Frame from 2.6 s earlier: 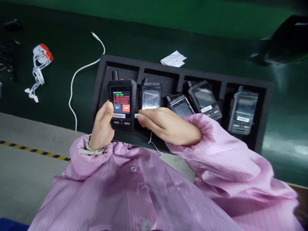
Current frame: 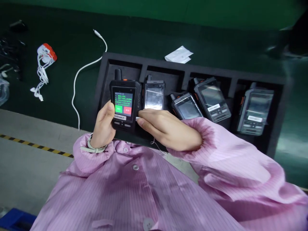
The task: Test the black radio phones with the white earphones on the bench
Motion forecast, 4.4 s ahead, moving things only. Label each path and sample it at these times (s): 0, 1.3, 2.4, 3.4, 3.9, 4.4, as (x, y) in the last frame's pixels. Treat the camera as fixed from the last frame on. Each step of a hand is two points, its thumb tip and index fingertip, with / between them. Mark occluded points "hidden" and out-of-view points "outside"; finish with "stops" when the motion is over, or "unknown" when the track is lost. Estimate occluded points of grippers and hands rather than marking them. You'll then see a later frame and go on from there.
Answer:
black radio phone: (125, 105) (124, 106) (124, 107) (127, 99) (133, 98) (139, 100)
white wired earphones: (154, 141) (152, 143) (153, 139) (157, 134) hidden hidden
left hand: (111, 101)/(122, 106) (113, 102)/(123, 108) (114, 101)/(125, 106) (114, 93)/(129, 98) (113, 90)/(136, 99) (124, 90)/(144, 104)
right hand: (136, 118)/(146, 128) (145, 121)/(147, 119) (133, 161)/(133, 162) (160, 156)/(164, 153) unknown

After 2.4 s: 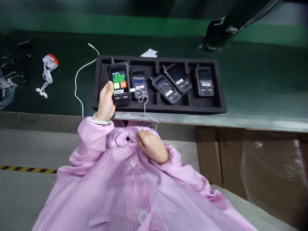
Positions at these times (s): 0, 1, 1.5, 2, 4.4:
black radio phone: (119, 82) (120, 80) (124, 75) (129, 74) (122, 82)
white wired earphones: (146, 116) (149, 116) hidden hidden (149, 123)
left hand: (112, 76)/(120, 83) (110, 76)/(121, 79) (111, 67)/(127, 76) (118, 65)/(133, 78) (114, 80)/(123, 84)
right hand: (133, 138)/(133, 141) (156, 134)/(158, 131) unknown

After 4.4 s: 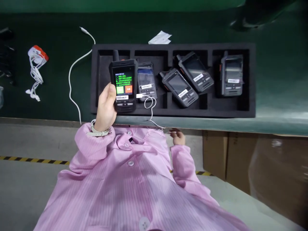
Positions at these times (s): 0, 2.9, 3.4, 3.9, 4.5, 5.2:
black radio phone: (124, 85) (126, 84) (125, 84) (127, 79) (125, 83) (126, 86)
white wired earphones: (154, 123) hidden (154, 141) (152, 138) stops
left hand: (113, 84)/(124, 86) (114, 83)/(126, 83) (113, 83)/(125, 86) (118, 79)/(127, 90) (116, 81)/(126, 84) (113, 86)/(124, 83)

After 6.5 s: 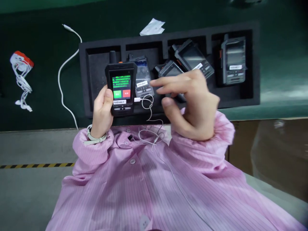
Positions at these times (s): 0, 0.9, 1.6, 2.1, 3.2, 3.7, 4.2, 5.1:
white wired earphones: (153, 135) (145, 141) (140, 152) (138, 142) (135, 127) (138, 127) (136, 127) (136, 129)
right hand: (167, 100)/(156, 98) (167, 150)/(164, 149) (190, 193)/(170, 198) (159, 169)/(143, 172) (132, 121)/(129, 121) (137, 121)/(132, 121) (135, 121)/(126, 119) (134, 123)/(129, 126)

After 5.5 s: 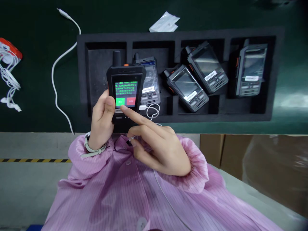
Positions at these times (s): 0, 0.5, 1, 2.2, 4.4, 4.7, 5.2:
white wired earphones: (136, 139) (142, 138) (145, 136) (145, 139) (160, 138) (151, 137) (148, 135)
right hand: (134, 137)/(128, 141) (152, 139)/(149, 142) (145, 133)/(134, 124) (135, 136)/(116, 118) (202, 177)/(173, 177) (151, 124)/(135, 117) (143, 120)/(127, 117)

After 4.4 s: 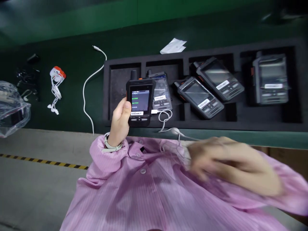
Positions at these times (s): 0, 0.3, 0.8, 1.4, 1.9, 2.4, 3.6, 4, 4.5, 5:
black radio phone: (140, 101) (139, 101) (140, 100) (140, 100) (141, 100) (139, 100) (123, 97) (130, 101) (136, 100) (129, 103)
white wired earphones: (172, 135) (163, 133) (161, 132) (160, 130) (161, 131) (160, 131) (177, 147) (162, 131) (161, 122) (161, 133)
left hand: (127, 101)/(137, 97) (126, 100)/(136, 96) (127, 100)/(138, 96) (127, 100)/(138, 96) (127, 99)/(138, 95) (127, 100)/(138, 96) (113, 97)/(127, 96) (120, 99)/(128, 104) (129, 96)/(130, 110) (121, 98)/(127, 103)
right hand: (212, 167)/(185, 170) (164, 123)/(149, 115) (157, 120)/(143, 116) (157, 118)/(143, 112) (159, 120)/(143, 114) (157, 120)/(141, 115) (195, 137)/(180, 127) (134, 142)/(125, 132) (131, 127)/(125, 117) (123, 149)/(116, 138)

